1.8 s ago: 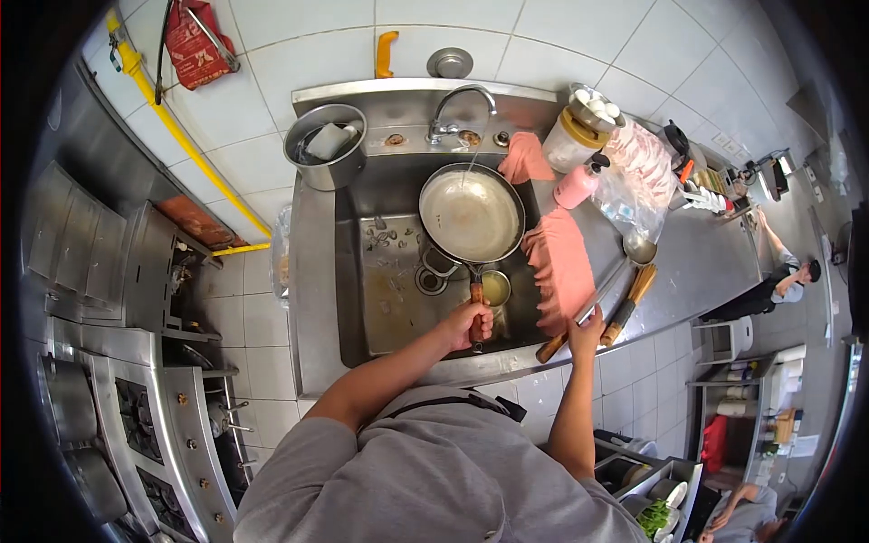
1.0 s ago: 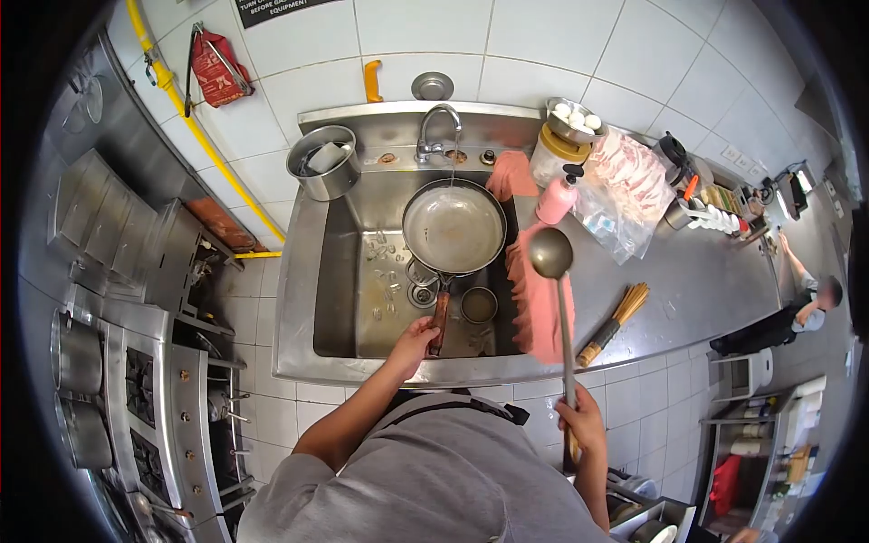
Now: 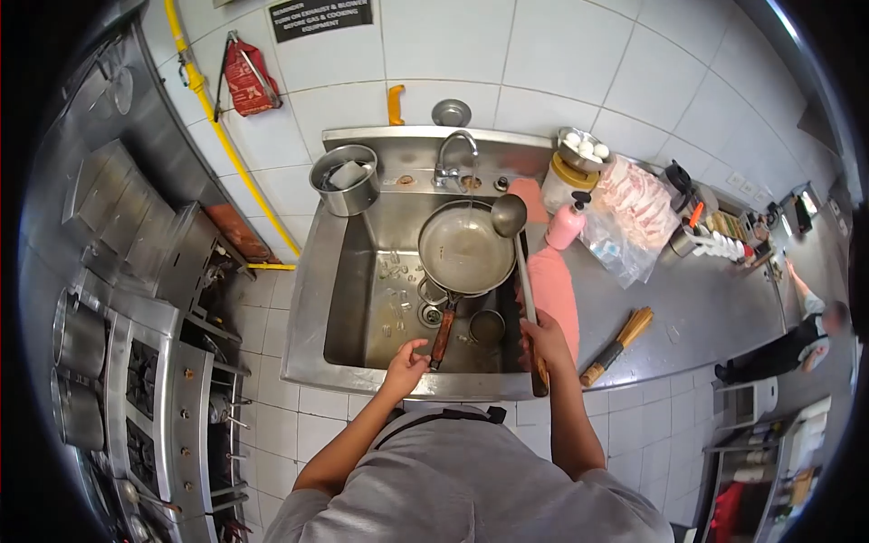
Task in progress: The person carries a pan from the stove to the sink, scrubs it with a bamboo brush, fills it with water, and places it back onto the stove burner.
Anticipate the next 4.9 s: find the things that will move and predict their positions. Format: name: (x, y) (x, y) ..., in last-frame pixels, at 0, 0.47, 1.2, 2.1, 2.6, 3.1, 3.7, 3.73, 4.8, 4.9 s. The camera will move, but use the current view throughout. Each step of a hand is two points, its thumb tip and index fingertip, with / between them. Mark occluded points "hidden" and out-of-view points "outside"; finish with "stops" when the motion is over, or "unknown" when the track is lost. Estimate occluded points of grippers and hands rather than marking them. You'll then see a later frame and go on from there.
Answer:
long steel ladle with wooden grip: (523, 278) (495, 249) (495, 333) (473, 334) (511, 301) (514, 275) (523, 277) (524, 276) (515, 286) (518, 286)
left hand: (427, 361)/(425, 343) (437, 357)/(437, 345) (433, 352)/(437, 344) (426, 347)/(430, 338) (445, 344)/(445, 336) (466, 340)/(460, 346) (460, 331)/(460, 335) (460, 331)/(460, 334) (464, 319)/(467, 329) (464, 318)/(466, 328)
right hand: (522, 322)/(523, 319) (488, 285)/(492, 287) (485, 383)/(487, 373) (469, 372)/(469, 370) (505, 347)/(506, 333) (516, 320)/(514, 310) (526, 318)/(524, 307) (527, 319)/(524, 307) (515, 330)/(516, 318) (516, 332)/(516, 318)

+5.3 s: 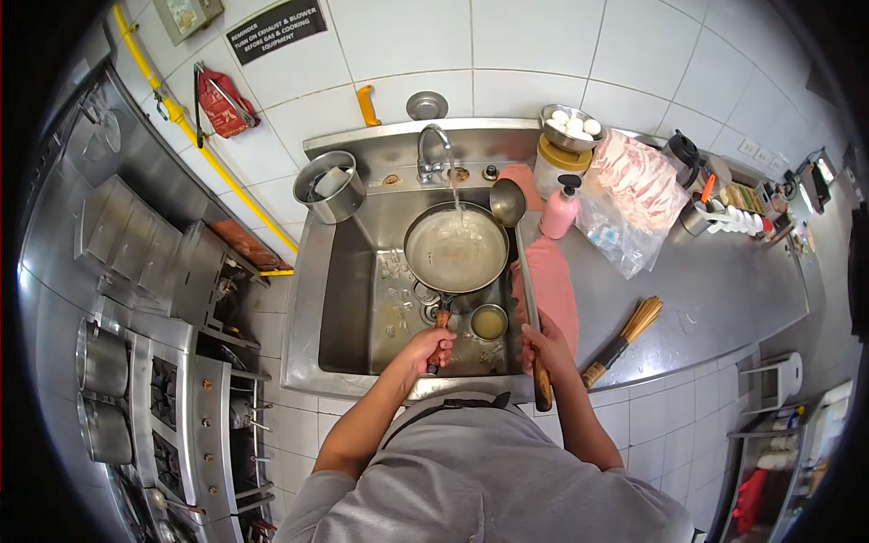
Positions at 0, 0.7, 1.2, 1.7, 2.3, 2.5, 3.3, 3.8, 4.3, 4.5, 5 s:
frying pan with wooden handle: (456, 255) (454, 221) (368, 262) (233, 383) (223, 407) (249, 375) (422, 270) (452, 253) (456, 252) (453, 252) (448, 254)
long steel ladle with wooden grip: (524, 278) (531, 277) (488, 262) (421, 269) (467, 263) (476, 244) (494, 246) (524, 315) (518, 347) (503, 357) (493, 370)
left hand: (455, 335)/(446, 336) (450, 328)/(443, 326) (388, 389)/(383, 382) (296, 474)/(292, 472) (286, 490)/(283, 486) (302, 473)/(298, 468) (420, 365)/(415, 362) (435, 340)/(431, 337) (452, 334)/(449, 335) (452, 329)/(450, 334) (432, 340)/(438, 338)
right hand: (525, 328)/(524, 312) (529, 322)/(527, 303) (484, 301)/(485, 295) (425, 301)/(430, 301) (475, 301)/(475, 272) (493, 293)/(495, 258) (535, 297)/(527, 263) (520, 380)/(530, 349) (497, 409)/(515, 380) (479, 419)/(500, 391) (468, 431)/(491, 406)

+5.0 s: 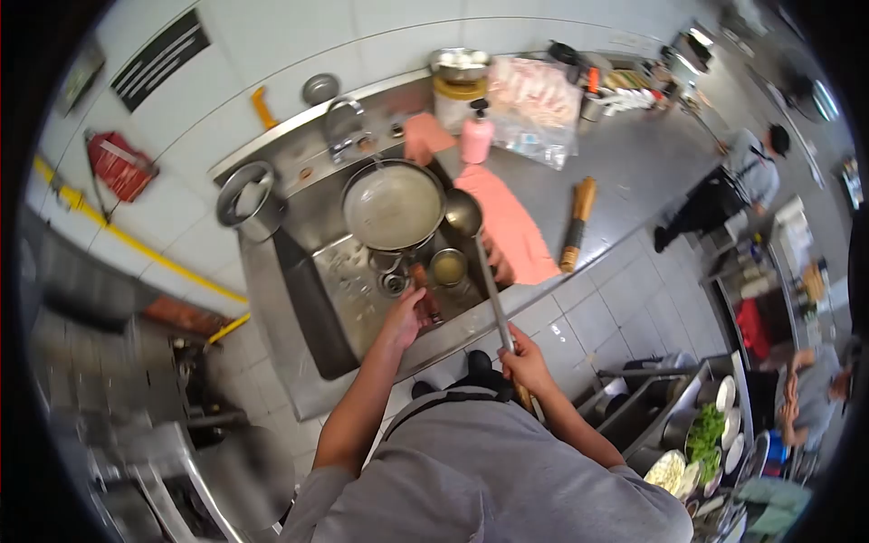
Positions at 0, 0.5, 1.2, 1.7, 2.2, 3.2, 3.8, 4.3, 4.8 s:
frying pan with wooden handle: (394, 212) (394, 212) (394, 212) (391, 209) (393, 212) (388, 184) (300, 366) outside outside
long steel ladle with wooden grip: (490, 288) (498, 270) (510, 260) (537, 267) (533, 281) (480, 181) (424, 189) (319, 341) (271, 488)
left hand: (419, 292)/(423, 288) (376, 320)/(378, 316) (419, 285)/(423, 284) (433, 276)/(434, 283) (428, 282)/(421, 287) (448, 274)/(439, 276) (426, 426)/(419, 437) outside outside
right hand: (500, 352)/(505, 321) (517, 334)/(516, 304) (524, 328)/(529, 322) (535, 357)/(541, 348) (535, 365)/(540, 355) (518, 222)/(506, 211) (457, 218)/(443, 216) (339, 399)/(333, 394) (295, 515)/(294, 512)

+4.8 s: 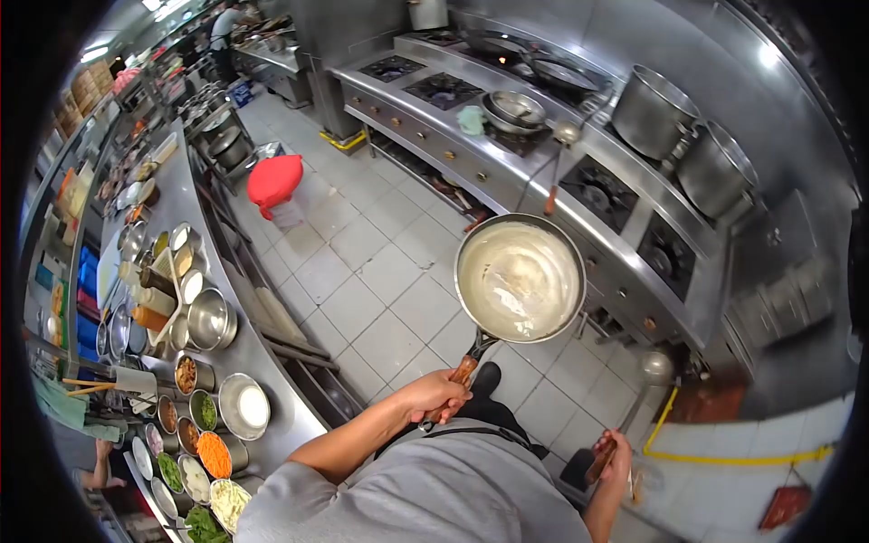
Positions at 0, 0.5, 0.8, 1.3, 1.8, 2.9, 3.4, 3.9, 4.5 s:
frying pan with wooden handle: (519, 281) (417, 175) (384, 136) (399, 88) (433, 74) (444, 78) (444, 78) (444, 78) hidden
long steel ladle with wooden grip: (631, 414) (531, 283) (496, 228) (477, 136) (486, 115) (489, 122) (489, 122) (489, 122) hidden
left hand: (472, 397)/(463, 390) (424, 261)/(418, 260) (387, 196)/(381, 197) (381, 119)/(377, 120) (404, 88)/(402, 89) (387, 118)/(387, 126) (393, 121)/(396, 132) (360, 175)/(359, 179) (371, 236)/(376, 241)
right hand: (617, 430)/(617, 429) (546, 308)/(551, 306) (504, 249)/(512, 249) (452, 146)/(459, 146) (465, 117)/(477, 104) (297, 231)/(302, 243) (258, 226)/(260, 238) (281, 218)/(283, 230) (280, 205)/(280, 205)

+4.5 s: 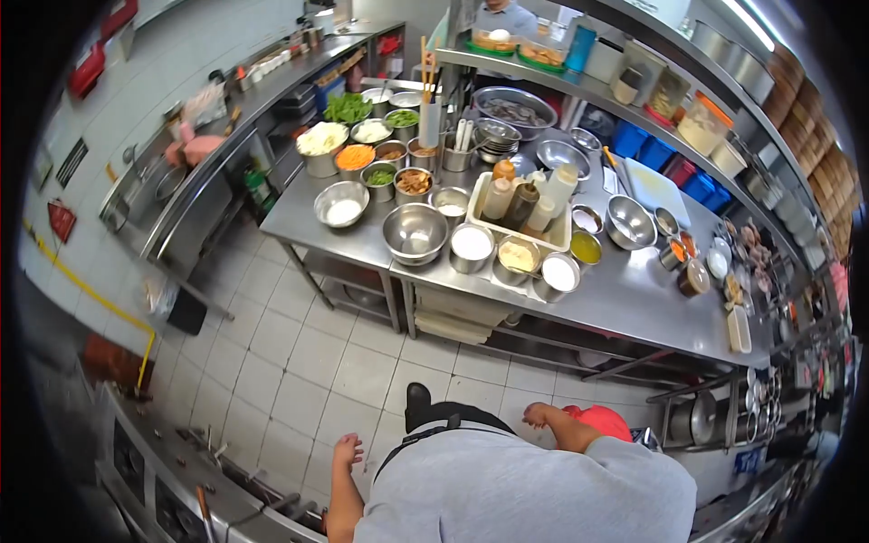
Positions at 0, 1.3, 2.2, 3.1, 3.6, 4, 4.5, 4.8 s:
left hand: (356, 436)/(357, 437) (281, 366)/(284, 368) (198, 329)/(203, 335) (217, 221)/(221, 226) (255, 166)/(257, 171) (308, 126)/(309, 132) (377, 28)/(379, 28) (399, 25)/(404, 21)
right hand: (518, 420)/(523, 422) (394, 421)/(395, 411) (230, 243)/(231, 245) (261, 210)/(271, 215) (300, 149)/(308, 152) (322, 117)/(328, 120) (390, 31)/(395, 31) (409, 21)/(417, 18)

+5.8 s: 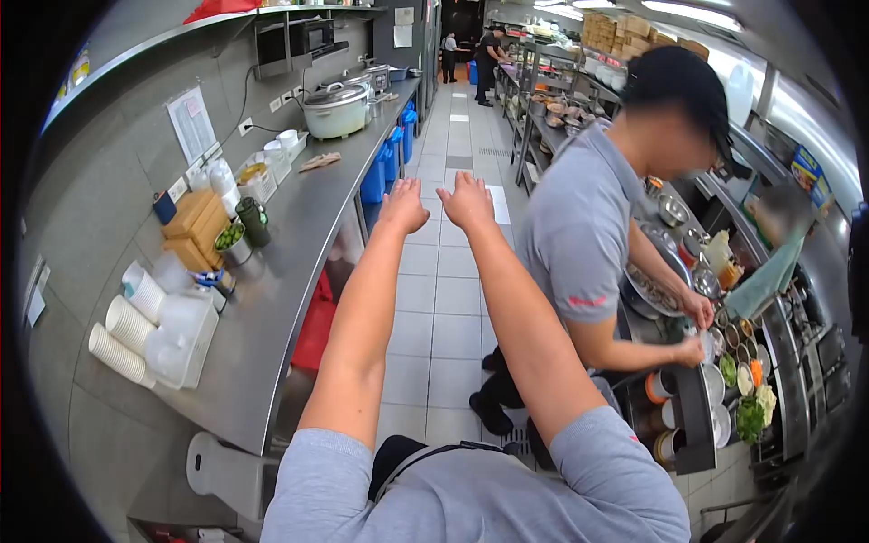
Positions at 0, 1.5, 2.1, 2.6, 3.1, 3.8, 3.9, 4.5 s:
left hand: (422, 212)/(414, 179) (435, 94)/(434, 84) (440, 85)/(438, 77) (446, 78)/(444, 71) (449, 63)/(448, 58) stops
right hand: (439, 192)/(461, 173) (450, 85)/(458, 83) (454, 79)/(460, 78) (460, 72)/(466, 72) (461, 60)/(466, 58) (461, 59)/(465, 58) (461, 62)/(465, 62) (464, 55)/(467, 54)

